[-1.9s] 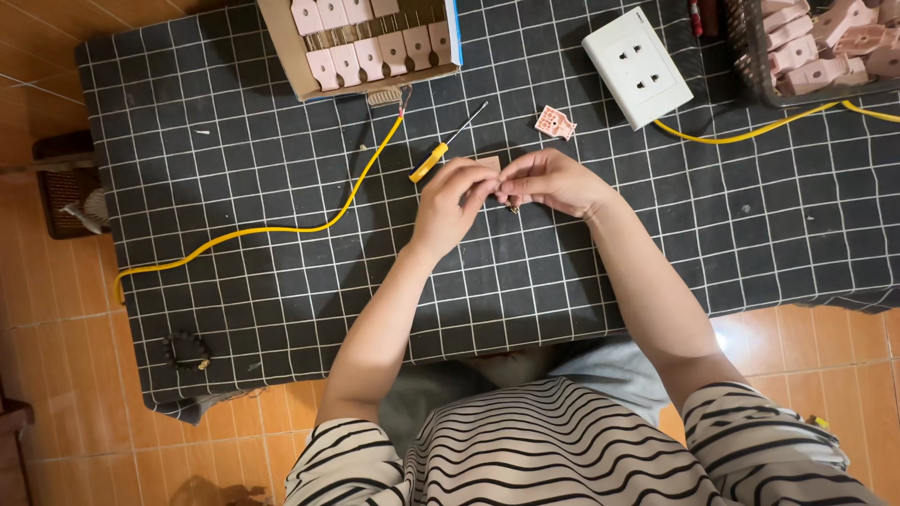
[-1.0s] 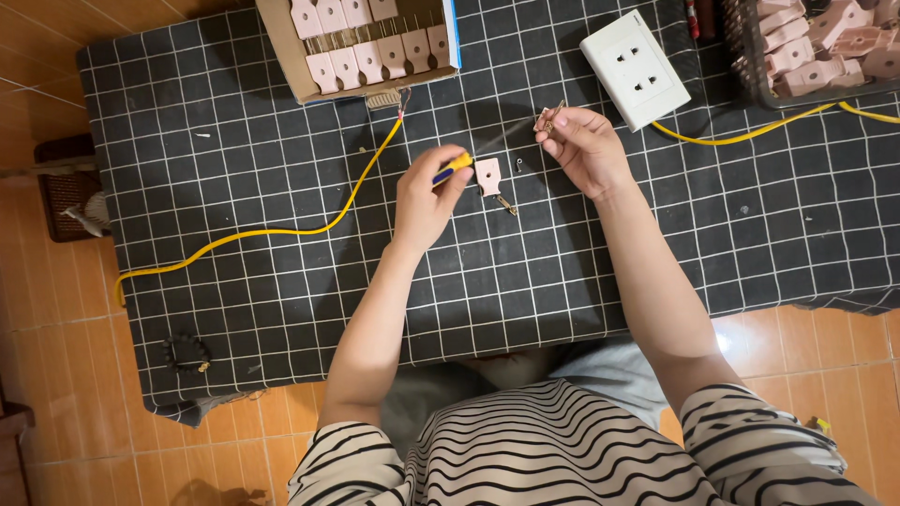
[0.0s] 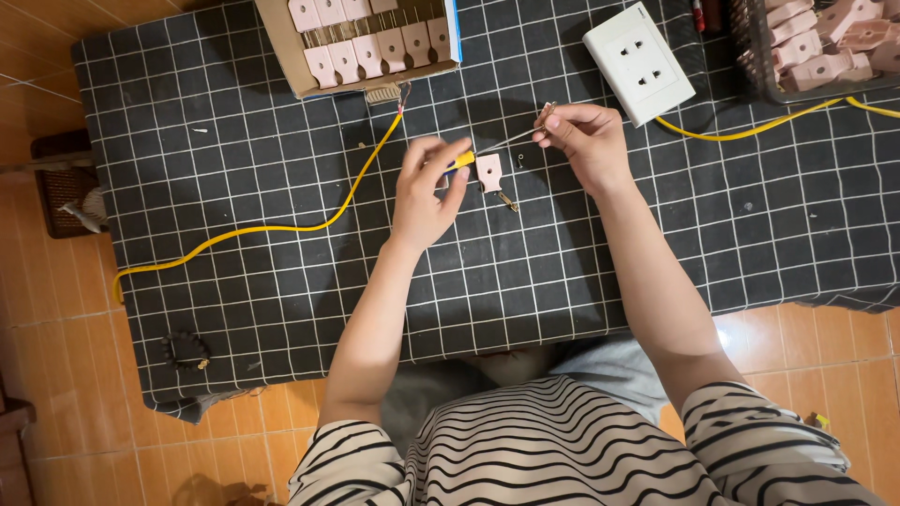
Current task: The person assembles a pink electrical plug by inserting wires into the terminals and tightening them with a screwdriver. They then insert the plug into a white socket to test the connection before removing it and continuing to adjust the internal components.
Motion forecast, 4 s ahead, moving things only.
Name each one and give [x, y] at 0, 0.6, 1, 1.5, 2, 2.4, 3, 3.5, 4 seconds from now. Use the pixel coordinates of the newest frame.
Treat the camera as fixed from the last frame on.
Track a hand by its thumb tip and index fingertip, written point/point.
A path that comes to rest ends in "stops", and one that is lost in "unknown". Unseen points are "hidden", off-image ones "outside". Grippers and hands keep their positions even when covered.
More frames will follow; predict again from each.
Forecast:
left hand: [462, 164]/[468, 141] [455, 163]/[461, 146] [451, 158]/[455, 149] [447, 160]/[458, 163] [458, 164]/[456, 138] [466, 170]/[462, 141] [441, 150]/[454, 165] stops
right hand: [548, 117]/[543, 111] [535, 126]/[534, 123] [535, 129]/[534, 126] [532, 130]/[534, 125] [538, 126]/[538, 121] [542, 121]/[541, 117] [531, 129]/[531, 124] [542, 116]/[537, 119] [541, 139]/[544, 135]

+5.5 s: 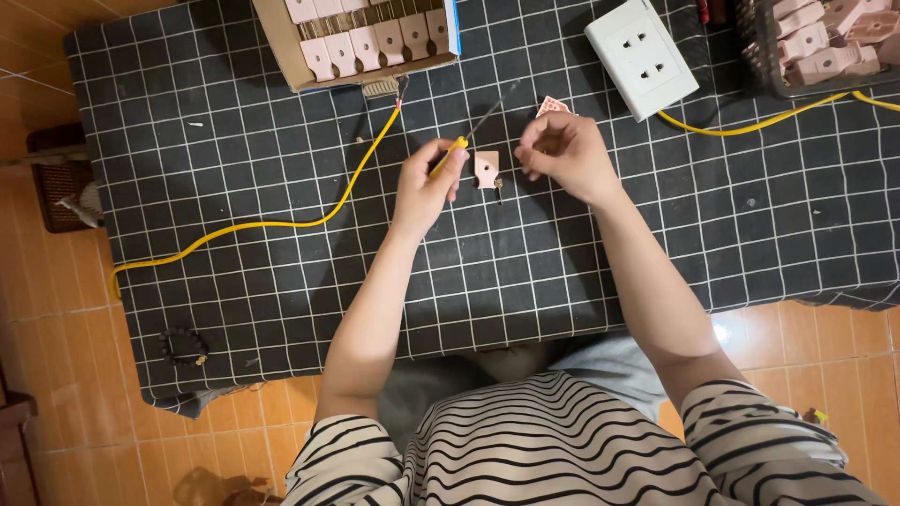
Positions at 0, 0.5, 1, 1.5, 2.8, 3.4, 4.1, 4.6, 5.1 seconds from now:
brass plug pin: [498, 188] [495, 194] [505, 157] [543, 134] [546, 114] [542, 117] stops
left hand: [461, 151]/[467, 156] [453, 145]/[461, 154] [448, 143]/[465, 149] [468, 158]/[471, 144] [459, 162]/[466, 149] [453, 161]/[466, 150] [458, 163]/[457, 133] [454, 159]/[457, 141] [450, 152]/[460, 157]
right hand: [514, 159]/[522, 146] [503, 195]/[492, 191] [505, 160]/[504, 148] [549, 120]/[546, 121] [551, 115]/[546, 110] [539, 120]/[540, 119] [536, 121]/[537, 117] stops

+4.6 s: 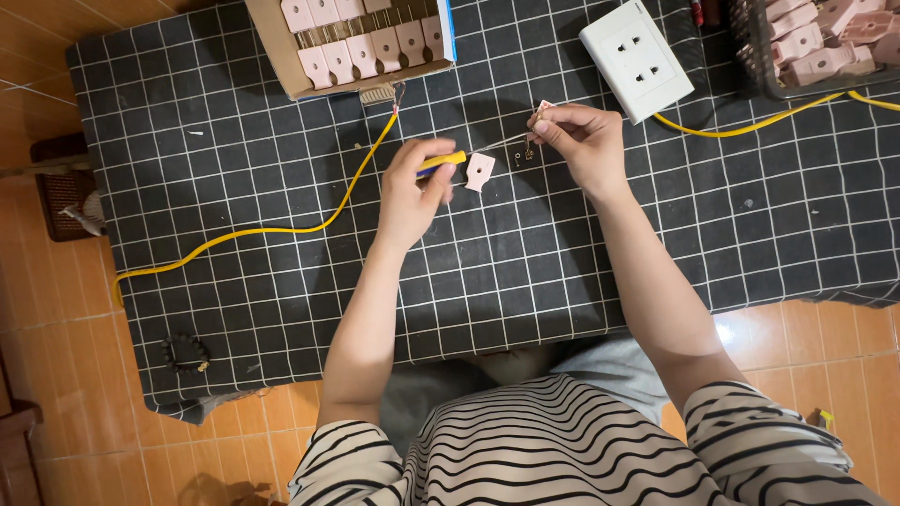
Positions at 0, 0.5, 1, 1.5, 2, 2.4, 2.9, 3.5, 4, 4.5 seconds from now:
yellow-handled screwdriver: [465, 155] [466, 161] [464, 156] [447, 144] [444, 158] stops
brass plug pin: [534, 122] [532, 123] [536, 120] [546, 111] [541, 115] [532, 132] [518, 156] [514, 152] [507, 159] [501, 163]
left hand: [451, 164]/[453, 146] [447, 157]/[456, 162] [462, 165]/[459, 141] [442, 150]/[435, 138] [398, 139]/[387, 121] [408, 141]/[404, 129] [483, 176]/[487, 157] [468, 171]/[486, 147] [455, 170]/[478, 140] [451, 171]/[473, 144]
right hand: [534, 123]/[533, 119] [532, 121]/[532, 117] [538, 117]/[537, 111] [553, 109]/[548, 103] [550, 110]/[543, 107] [540, 119]/[532, 122] [522, 146]/[515, 149] [519, 148]/[514, 151] [507, 155]/[504, 156] [501, 159]/[497, 159]

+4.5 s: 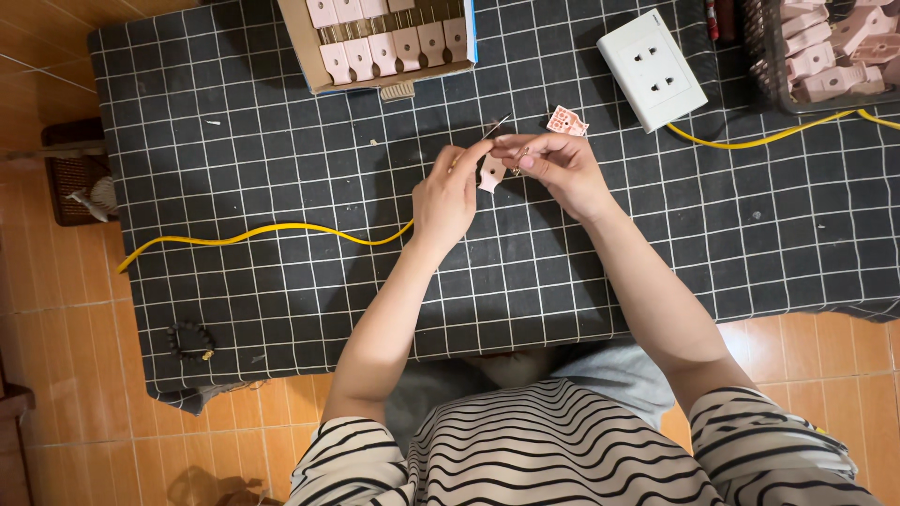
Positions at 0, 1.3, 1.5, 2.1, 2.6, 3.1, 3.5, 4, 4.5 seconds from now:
brass plug pin: [519, 163] [511, 159] [511, 159] [506, 162] [504, 171] [501, 180] stops
left hand: [468, 169]/[491, 143] [495, 171]/[493, 168] [492, 169]/[490, 168] [494, 172]/[492, 170] [493, 167]/[497, 166] [493, 174]/[492, 176] [490, 173]/[488, 177] [490, 174]/[488, 179] [495, 180]/[491, 184]
right hand: [519, 159]/[515, 158] [512, 156]/[514, 149] [508, 159]/[510, 150] [504, 161]/[509, 154] [502, 172]/[505, 165] [498, 184]/[500, 175] [502, 179]/[499, 174] [502, 175]/[502, 172] [500, 184]/[501, 184]

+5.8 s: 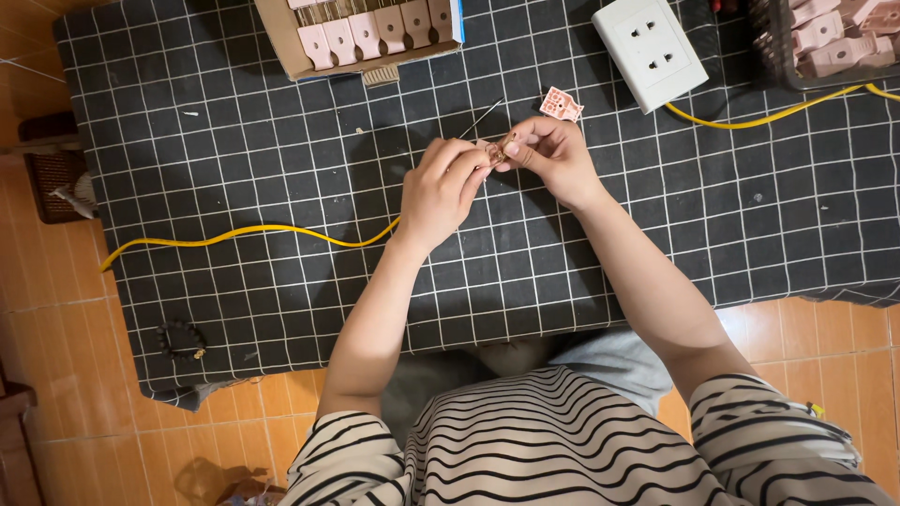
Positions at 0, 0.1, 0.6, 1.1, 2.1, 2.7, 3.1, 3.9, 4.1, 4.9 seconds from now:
yellow-handled screwdriver: [463, 135] [463, 135] [463, 135] [456, 143] [428, 159] [430, 156] [432, 152] [436, 156] stops
yellow cable with stripped end: [302, 231] [302, 231] [305, 223] [305, 224] [303, 217] stops
left hand: [486, 164]/[485, 168] [484, 163]/[483, 166] [488, 161]/[485, 165] [443, 162]/[441, 132] [428, 162]/[430, 153] [429, 159]/[427, 152] [430, 151]/[428, 146] [422, 148]/[428, 129] [428, 153]/[431, 131] [426, 152]/[429, 122]

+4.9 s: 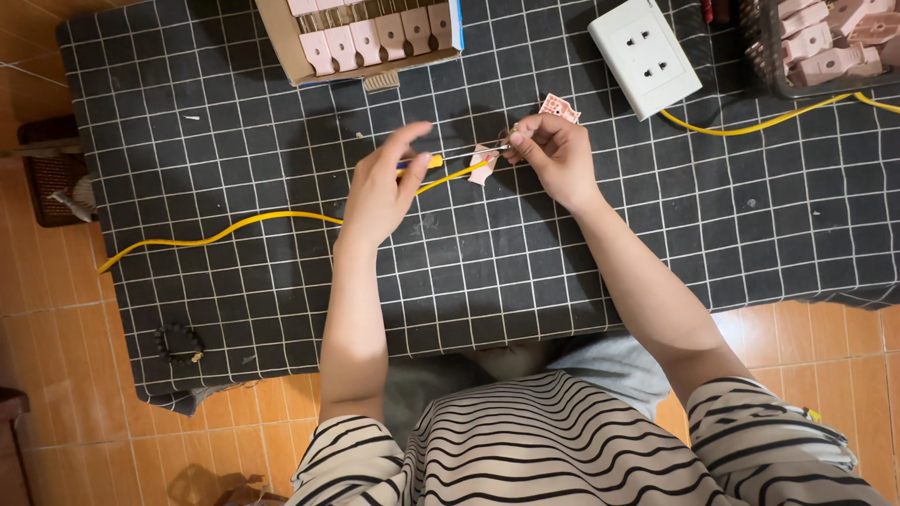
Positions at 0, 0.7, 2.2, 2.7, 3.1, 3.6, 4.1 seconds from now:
yellow-handled screwdriver: [440, 160] [448, 162] [467, 168] [469, 172] [485, 186] [482, 179] [449, 146]
brass plug pin: [510, 142] [517, 141] [516, 93] [523, 102] [530, 140] [524, 138] [513, 143]
left hand: [426, 153]/[429, 124] [434, 162]/[448, 159] [459, 163]/[456, 155] [462, 168]/[460, 158] [467, 179]/[488, 165] [469, 179]/[483, 159] [461, 151]/[454, 133]
right hand: [511, 135]/[511, 136] [517, 133]/[517, 134] [545, 127]/[541, 126] [544, 119]/[534, 106] [559, 101]/[540, 98] [557, 106]/[537, 102] [531, 117]/[518, 116]

